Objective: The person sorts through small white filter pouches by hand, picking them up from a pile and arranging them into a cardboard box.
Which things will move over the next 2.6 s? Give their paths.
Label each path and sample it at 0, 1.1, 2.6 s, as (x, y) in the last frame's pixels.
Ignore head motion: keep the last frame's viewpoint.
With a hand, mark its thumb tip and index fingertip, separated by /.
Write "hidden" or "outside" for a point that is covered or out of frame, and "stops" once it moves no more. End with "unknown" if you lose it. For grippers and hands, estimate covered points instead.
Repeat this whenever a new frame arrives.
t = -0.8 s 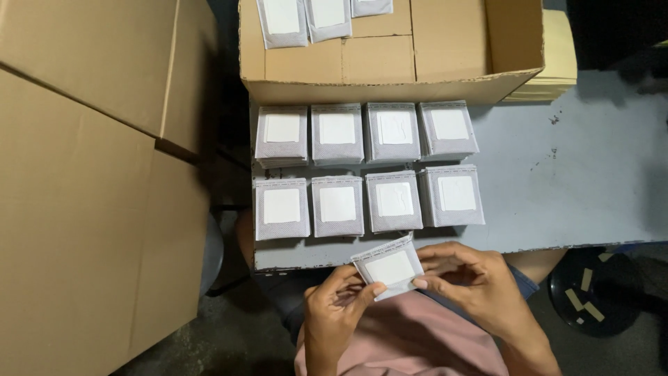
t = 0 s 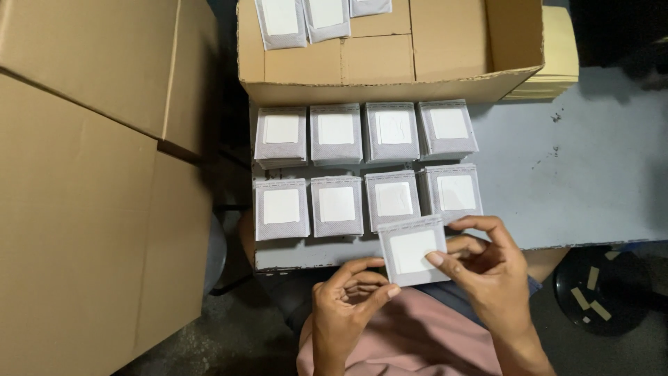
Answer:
white filter pouch with square label: (413, 252) (459, 194) (458, 194)
left hand: (397, 287)/(385, 264) (430, 265)/(425, 250) (446, 253)/(439, 228)
right hand: (432, 260)/(451, 230) (480, 201)/(500, 179) (498, 194)/(512, 176)

